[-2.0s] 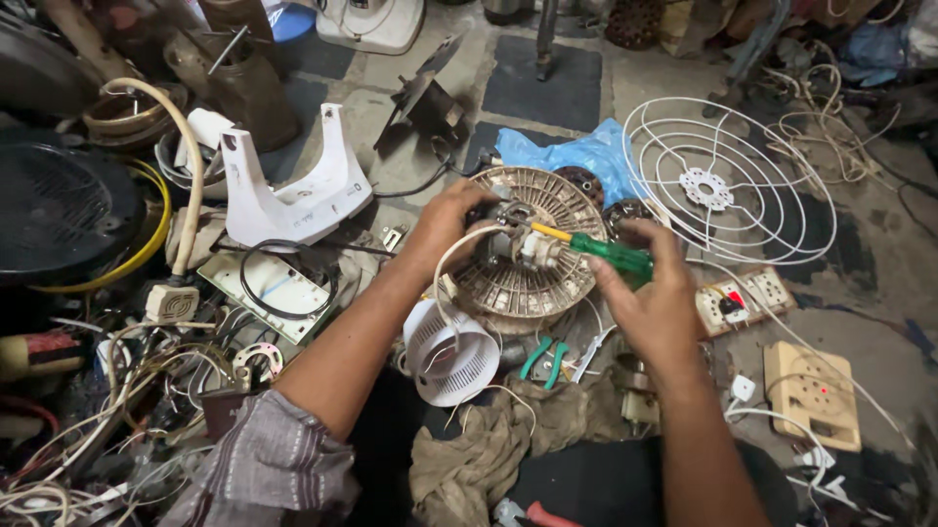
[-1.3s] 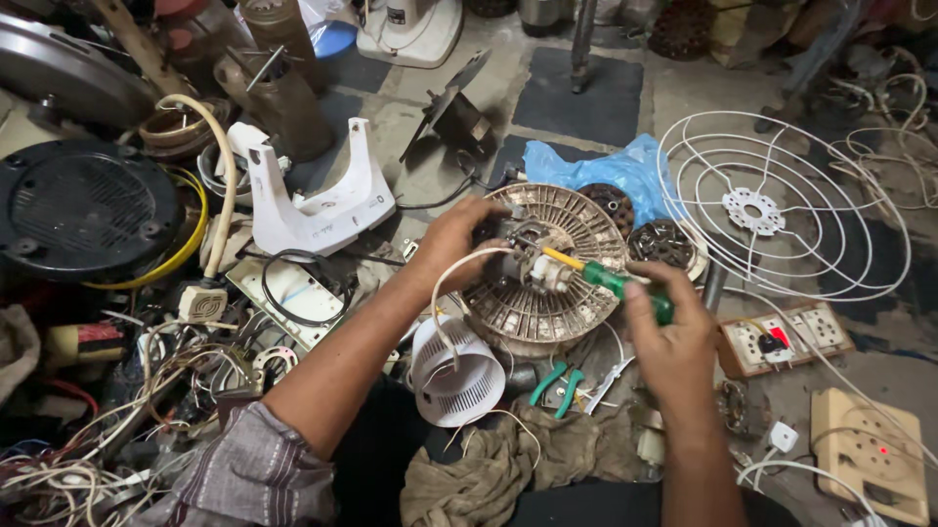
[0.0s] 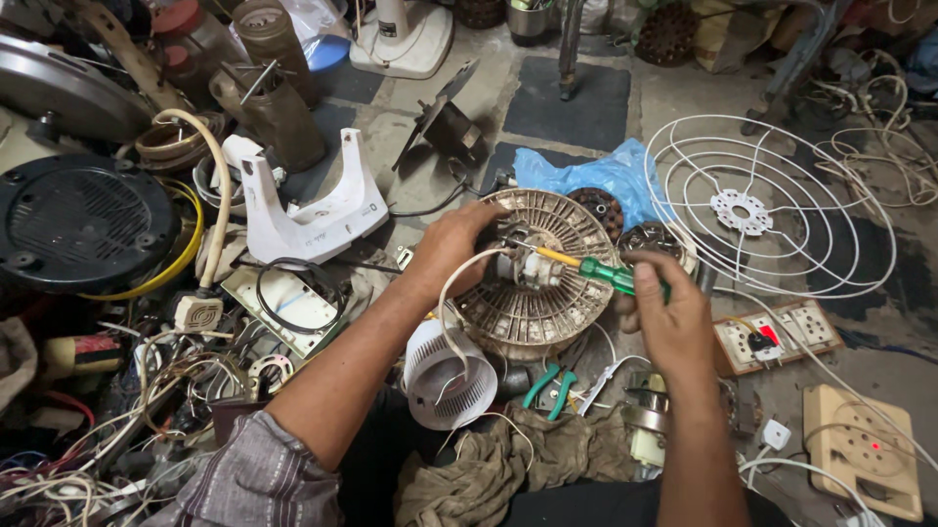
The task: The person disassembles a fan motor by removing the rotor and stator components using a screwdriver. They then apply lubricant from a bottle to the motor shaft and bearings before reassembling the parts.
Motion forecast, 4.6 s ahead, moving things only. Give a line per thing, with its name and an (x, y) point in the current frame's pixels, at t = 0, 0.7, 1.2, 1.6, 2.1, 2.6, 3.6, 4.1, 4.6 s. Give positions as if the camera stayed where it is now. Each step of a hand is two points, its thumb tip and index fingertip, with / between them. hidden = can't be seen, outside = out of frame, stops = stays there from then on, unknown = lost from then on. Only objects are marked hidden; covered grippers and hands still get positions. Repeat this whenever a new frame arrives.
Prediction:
green and yellow screwdriver: (586, 266) (588, 267) (591, 266) (679, 300) (574, 300) (570, 294) (620, 327) (653, 380) (565, 362)
metal fan motor: (513, 253) (516, 256) (518, 255) (528, 268) (534, 262) (527, 266) stops
left hand: (490, 248)/(507, 212) (490, 255)/(508, 233) (505, 248)/(509, 238) (519, 271)/(537, 256) (524, 286)/(544, 262) (513, 277)/(514, 217) (504, 281)/(505, 251) (447, 290)/(450, 275) (497, 294)/(494, 281)
right hand: (628, 276)/(630, 252) (626, 280)/(633, 254) (630, 281)/(646, 250) (724, 268)/(752, 248) (548, 291)/(558, 269) (542, 281)/(552, 276) (583, 297)/(587, 294) (695, 348)/(672, 354) (579, 380)/(579, 366)

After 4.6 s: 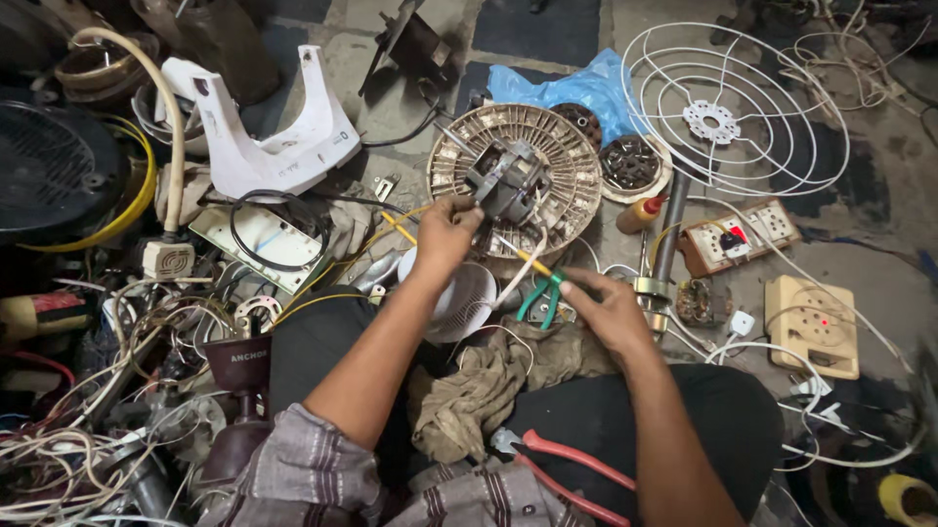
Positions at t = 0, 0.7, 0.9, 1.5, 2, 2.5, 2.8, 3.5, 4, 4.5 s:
green and yellow screwdriver: (551, 275) (557, 267) (558, 267) (565, 254) (561, 246) (558, 247) (553, 248) (560, 248) (554, 253) (569, 237)
metal fan motor: (507, 181) (508, 180) (506, 180) (513, 157) stops
left hand: (479, 214)/(474, 202) (482, 208)/(478, 206) (475, 193)/(476, 205) (486, 159)/(474, 171) (483, 155)/(477, 172) (485, 158)/(476, 171) (486, 158)/(476, 170) (489, 161)/(481, 170) stops
right hand: (566, 291)/(564, 279) (569, 282)/(569, 265) (568, 283)/(568, 264) (572, 272)/(577, 252) (565, 262)/(570, 244) (567, 270)/(570, 246) (563, 276)/(564, 254) (570, 272)/(577, 248) (560, 274)/(570, 252) (577, 255)/(587, 234)

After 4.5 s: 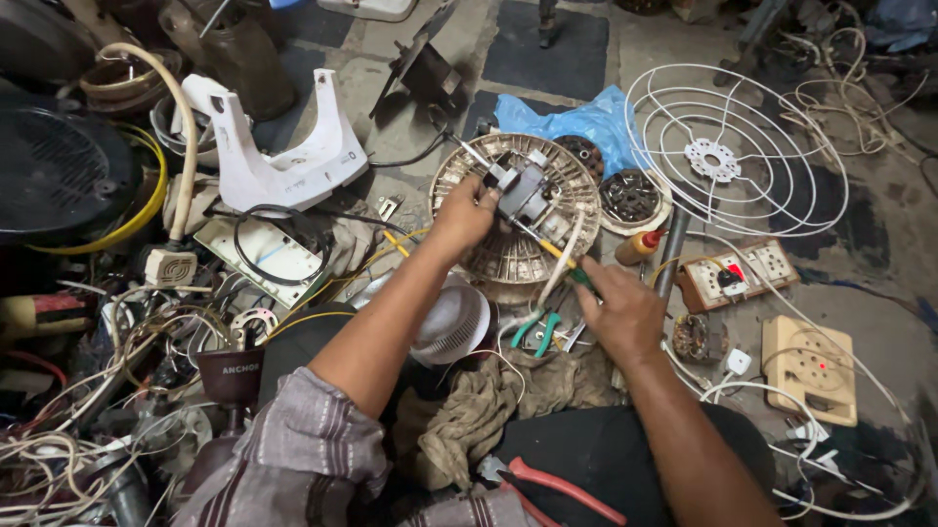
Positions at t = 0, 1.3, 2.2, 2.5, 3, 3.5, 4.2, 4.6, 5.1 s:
left hand: (496, 194)/(486, 202) (497, 188)/(493, 196) (498, 185)/(492, 198) (496, 185)/(492, 198) (494, 185)/(485, 201) (495, 184)/(489, 199) (510, 225)/(513, 229) (518, 215)/(522, 226) (518, 223)/(523, 226)
right hand: (579, 285)/(589, 264) (609, 283)/(603, 274) (611, 282)/(606, 269) (615, 277)/(606, 269) (609, 282)/(612, 269) (608, 283)/(612, 269) (618, 283)/(613, 271) stops

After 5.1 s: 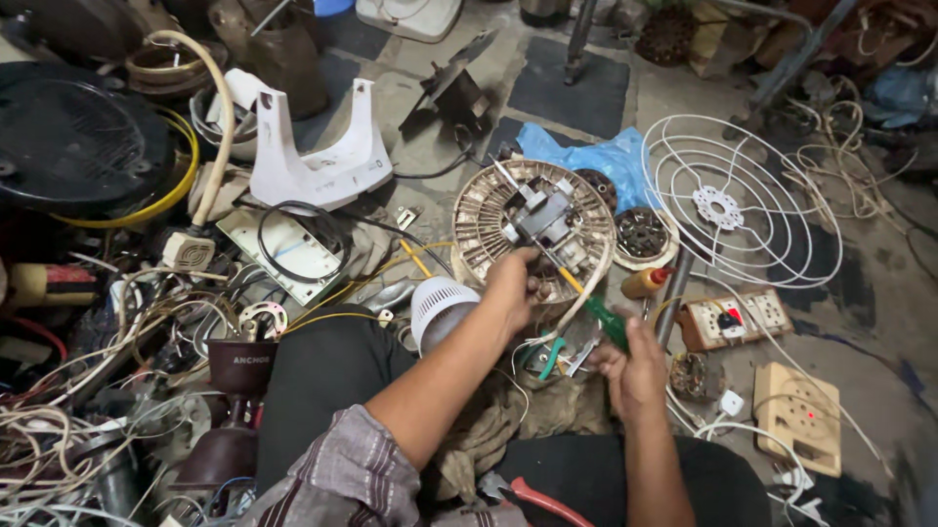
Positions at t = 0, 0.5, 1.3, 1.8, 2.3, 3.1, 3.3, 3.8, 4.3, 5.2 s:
green and yellow screwdriver: (585, 296) (579, 303) (627, 332) (619, 318) (618, 332) (615, 355) (591, 329) (574, 314) stops
metal fan motor: (542, 215) (546, 216) (541, 220) (548, 215) (537, 214) (547, 238) (550, 235) stops
left hand: (534, 250)/(539, 255) (542, 249)/(541, 256) (542, 247)/(546, 256) (535, 260)/(540, 271) (500, 168)/(504, 197) (531, 210)/(517, 198) (535, 224)/(537, 213) (547, 256)/(536, 213) stops
right hand: (627, 326)/(621, 309) (576, 321)/(598, 291) (619, 331)/(634, 326) (571, 262)/(606, 232) (552, 259)/(573, 211) (620, 342)/(614, 339) (583, 346)/(595, 319) (577, 329)/(576, 308) (583, 326)/(572, 308) (582, 314)/(571, 319)

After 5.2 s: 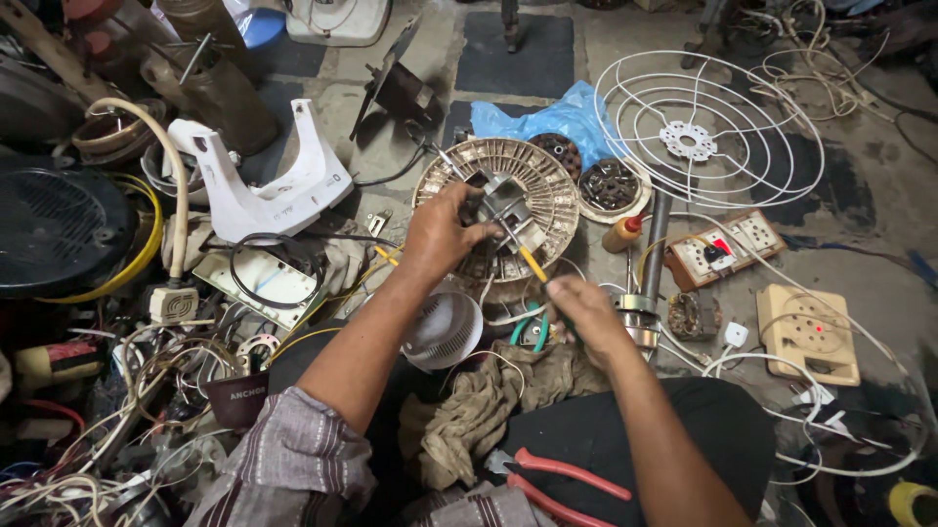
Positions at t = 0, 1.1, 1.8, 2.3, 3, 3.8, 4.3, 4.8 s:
green and yellow screwdriver: (544, 280) (547, 282) (550, 274) (550, 259) (553, 284) (529, 270) (546, 273) (599, 328)
left hand: (502, 233)/(478, 195) (484, 205)/(483, 195) (487, 209)/(485, 195) (517, 265)/(529, 244) (517, 273)/(535, 237) (484, 226)/(509, 214) (478, 233)/(503, 210) (472, 231)/(497, 218)
right hand: (553, 283)/(547, 290) (537, 291)/(554, 285) (534, 263)/(547, 269) (549, 265)/(558, 250) (595, 311)/(578, 307) (528, 279)/(529, 283) (532, 281)/(548, 274) (581, 303)/(592, 303)

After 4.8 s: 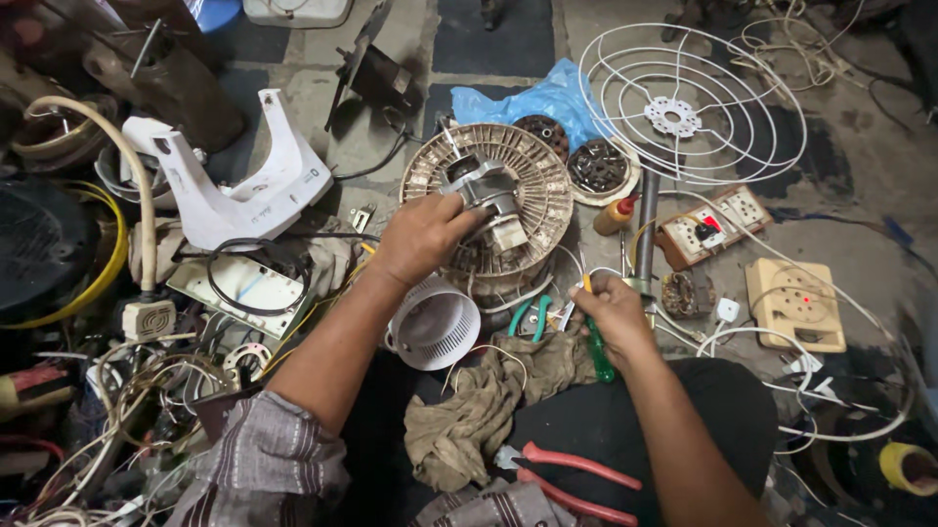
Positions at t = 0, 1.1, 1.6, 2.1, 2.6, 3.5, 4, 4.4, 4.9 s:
green and yellow screwdriver: (592, 315) (594, 321) (593, 318) (591, 319) (592, 321) (591, 323) (582, 321) (519, 290) (581, 344)
metal fan motor: (485, 196) (482, 199) (481, 200) (483, 200) (483, 200) (485, 201) (484, 205) (468, 206) (482, 209)
left hand: (458, 227)/(483, 211) (460, 229)/(479, 213) (463, 232)/(477, 216) (464, 231)/(478, 217) (461, 234)/(482, 221) (462, 243)/(479, 233) (462, 243)/(479, 234) (456, 264)/(459, 249) (363, 207)/(362, 205)
right hand: (572, 291)/(583, 290) (562, 299)/(575, 303) (560, 301)/(572, 305) (558, 302)/(572, 306) (559, 304)/(573, 306) (558, 304)/(570, 306) (545, 304)/(560, 291) (486, 274)/(507, 236) (575, 334)/(569, 336)

